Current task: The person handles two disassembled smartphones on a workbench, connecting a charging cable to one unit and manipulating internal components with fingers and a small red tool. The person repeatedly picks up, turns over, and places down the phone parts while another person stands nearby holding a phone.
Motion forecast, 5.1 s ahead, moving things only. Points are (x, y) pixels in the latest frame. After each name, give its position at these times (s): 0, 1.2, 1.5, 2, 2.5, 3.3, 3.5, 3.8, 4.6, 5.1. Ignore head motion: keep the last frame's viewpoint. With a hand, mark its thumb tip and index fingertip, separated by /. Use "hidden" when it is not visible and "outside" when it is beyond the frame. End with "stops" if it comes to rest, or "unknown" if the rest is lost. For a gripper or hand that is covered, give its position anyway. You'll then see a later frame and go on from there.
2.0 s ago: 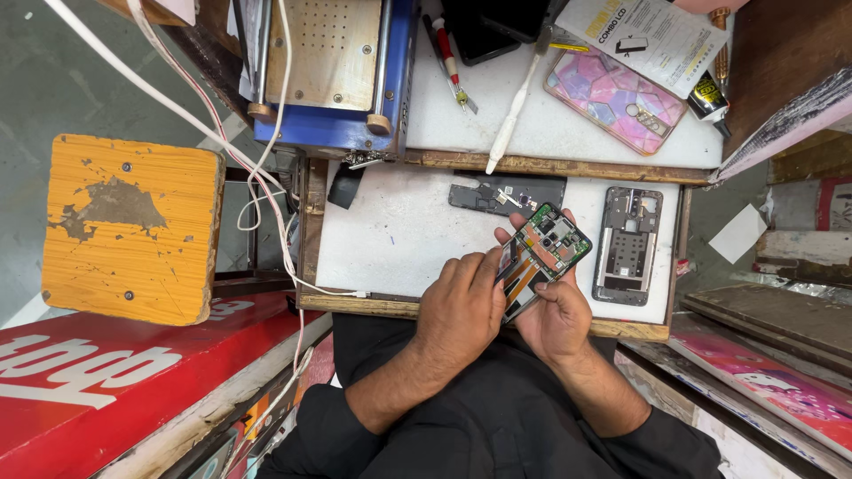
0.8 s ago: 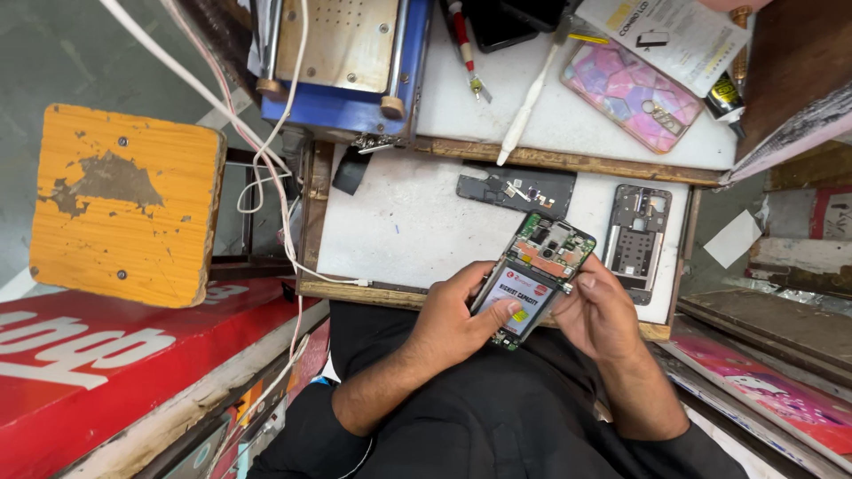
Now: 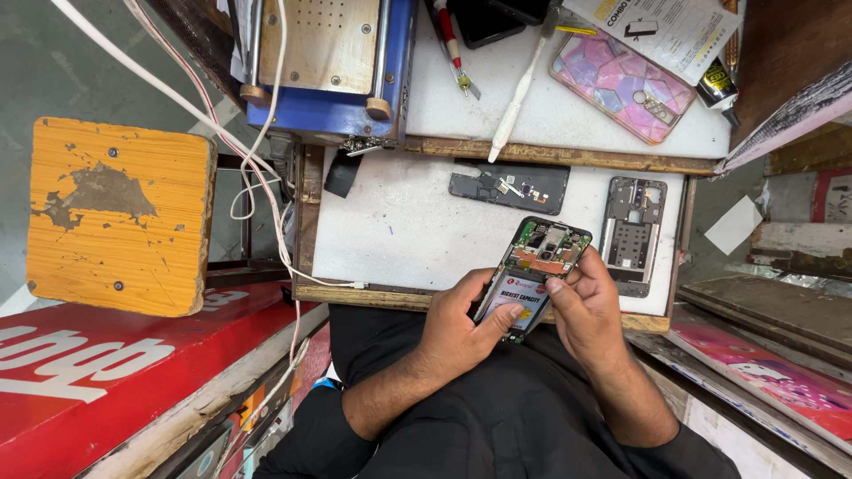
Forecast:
left hand: (520, 309)/(510, 274) (515, 299)/(508, 271) (515, 294)/(503, 267) (513, 291)/(503, 265) (512, 289)/(497, 262) (515, 293)/(505, 264) (513, 297)/(505, 267) (509, 300)/(502, 270) stops

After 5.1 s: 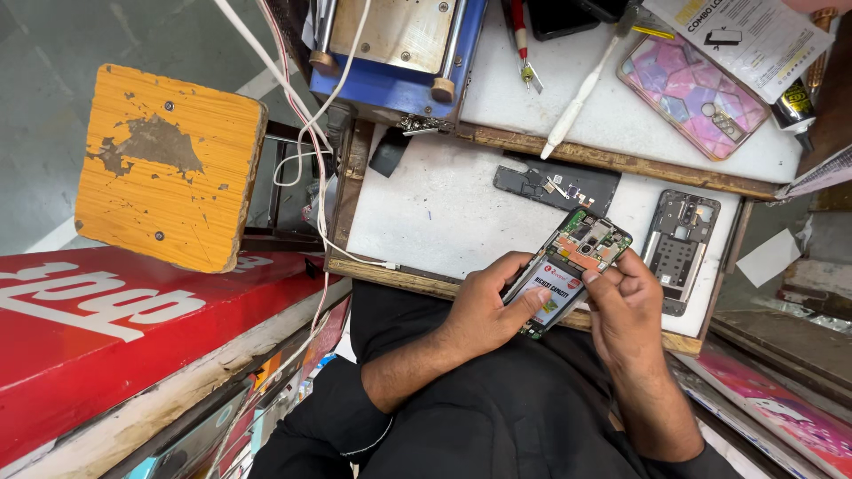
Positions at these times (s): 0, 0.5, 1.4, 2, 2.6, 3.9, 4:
opened smartphone with exposed battery and circuit board: (564, 271) (587, 278) (630, 261) (631, 254) (627, 260) (650, 276) (645, 265)
white charging cable: (354, 258) (354, 258) (356, 261) (368, 264) (407, 297) (401, 288) (412, 266)
left hand: (546, 294)/(544, 268) (529, 293)/(526, 275) (340, 268)/(361, 247) (489, 296)/(501, 260) (553, 300)/(556, 269) (543, 304)/(538, 292) (548, 306)/(534, 255)
right hand: (591, 276)/(591, 251) (580, 283)/(558, 232) (633, 260)/(621, 218) (595, 281)/(622, 210) (594, 283)/(619, 213) (573, 296)/(627, 226) (574, 279)/(628, 217)

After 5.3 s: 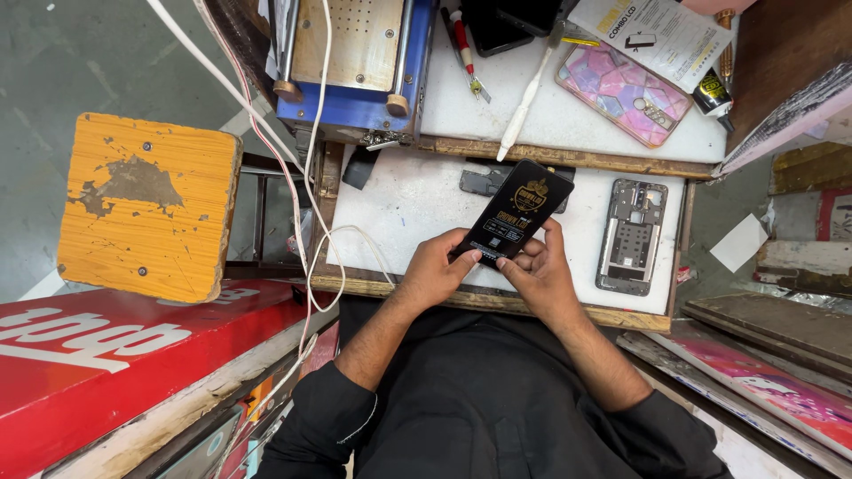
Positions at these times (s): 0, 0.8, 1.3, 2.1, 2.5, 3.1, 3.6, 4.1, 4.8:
opened smartphone with exposed battery and circuit board: (514, 213) (515, 211) (515, 212) (518, 214) (519, 214) (520, 216) (506, 218) (500, 249) (499, 253)
white charging cable: (377, 250) (375, 248) (377, 247) (380, 245) (379, 245) (383, 246) (339, 231) (381, 249) (381, 249)
left hand: (479, 254)/(481, 240) (480, 254)/(481, 237) (480, 253)/(481, 236) (482, 255)/(484, 236) (481, 255)/(483, 238) (480, 256)/(483, 239) (443, 233)/(449, 216) (438, 270)/(455, 249) (469, 285)/(469, 235)
right hand: (504, 260)/(528, 217) (505, 260)/(528, 217) (506, 260)/(529, 216) (517, 246)/(518, 222) (517, 248)/(518, 221) (515, 249)/(516, 225) (537, 277)/(526, 253) (674, 272)/(669, 262) (594, 274)/(652, 220)

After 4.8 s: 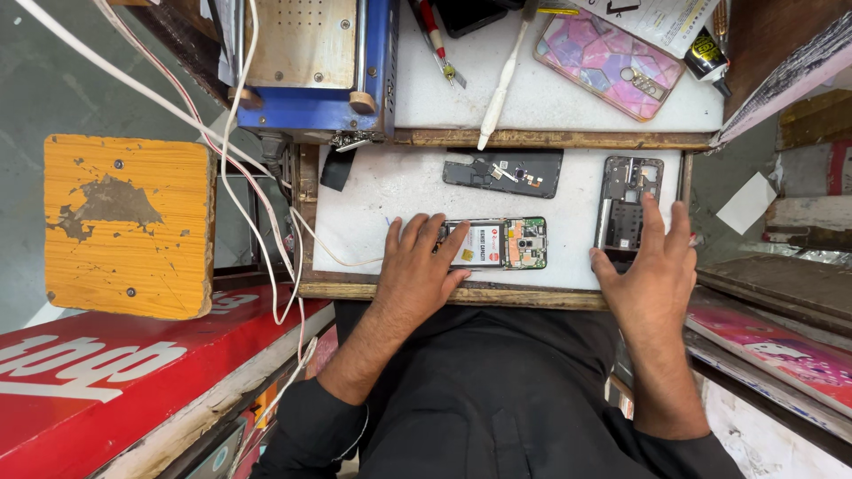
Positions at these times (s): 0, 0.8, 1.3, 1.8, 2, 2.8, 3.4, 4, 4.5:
black phone housing frame with metal plate: (627, 216) (572, 233) (503, 208) (492, 210) (490, 204) (488, 208) (486, 218) (488, 219) (509, 238)
left hand: (466, 276)/(462, 226) (530, 313)/(544, 270) (448, 239)/(451, 222) (435, 216)/(443, 207) (433, 212)/(435, 192) (488, 193)/(480, 174) (482, 197)/(481, 178) (494, 194)/(484, 179) (503, 214)/(500, 206)
right hand: (594, 257)/(652, 197) (571, 263)/(596, 239) (585, 233)/(592, 207) (552, 214)/(557, 190) (553, 209)/(558, 185) (542, 208)/(545, 185) (548, 212)/(543, 184) (551, 212)/(544, 185) (525, 221)/(539, 194)

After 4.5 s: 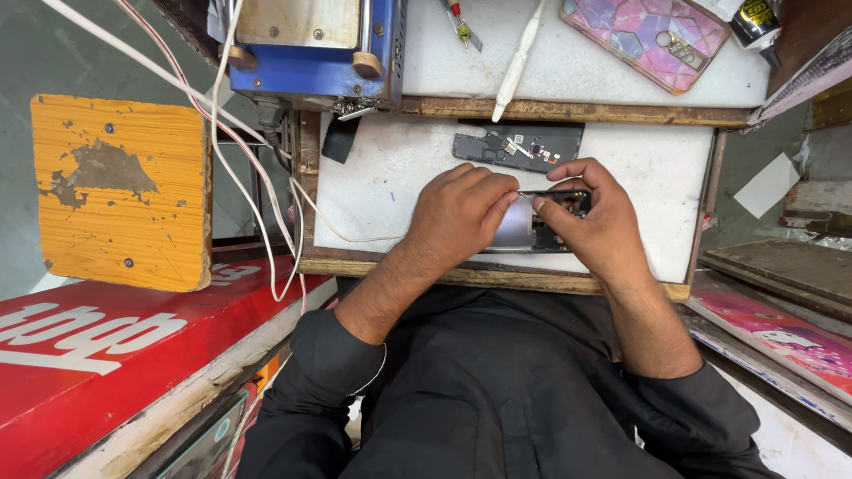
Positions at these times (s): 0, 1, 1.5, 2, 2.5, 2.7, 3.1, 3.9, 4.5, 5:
black phone housing frame with metal plate: (519, 222) (526, 231) (529, 231) (529, 232) (530, 235) (530, 235) (531, 235) (534, 240) stops
left hand: (513, 197)/(510, 188) (521, 206)/(517, 200) (518, 212)/(527, 189) (513, 213)/(532, 185) (515, 220)/(540, 190) (515, 220)/(540, 192) (516, 222)/(540, 195) (539, 215)/(544, 197) stops
right hand: (536, 204)/(552, 176) (534, 207)/(557, 196) (534, 210)/(565, 203) (543, 210)/(562, 186) (552, 207)/(563, 187) (556, 210)/(566, 183) (556, 208)/(563, 195) stops

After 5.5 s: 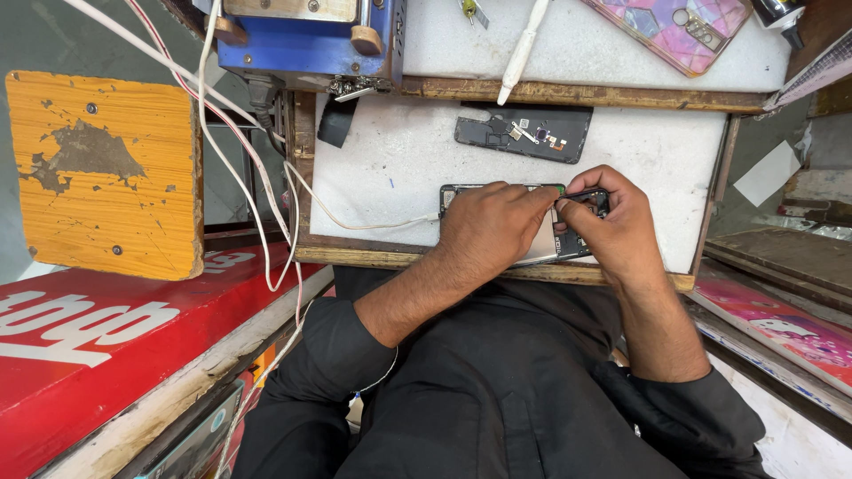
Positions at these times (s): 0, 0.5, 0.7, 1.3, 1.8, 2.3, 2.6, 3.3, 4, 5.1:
black phone housing frame with metal plate: (541, 233) (541, 232) (542, 233) (541, 231) (530, 226) (531, 226) (521, 223) (396, 152) stops
small white flex cable strip: (523, 132) (523, 132) (523, 132) (523, 132) (523, 132) (523, 132) (523, 132) hidden hidden (527, 196)
left hand: (546, 209)/(550, 191) (547, 210)/(552, 189) (543, 211)/(551, 190) (536, 211)/(549, 185) (527, 213)/(532, 190) (524, 212)/(530, 192) (514, 201)/(517, 189) (375, 135)/(373, 128) (509, 139)/(517, 121) (519, 197)/(525, 188)
right hand: (562, 202)/(567, 193) (563, 204)/(570, 196) (562, 200)/(570, 194) (563, 205)/(573, 196) (560, 199)/(571, 187) (558, 197)/(570, 188) (557, 198)/(563, 179) (613, 198)/(607, 193) (599, 202)/(600, 193) (566, 218)/(554, 210)

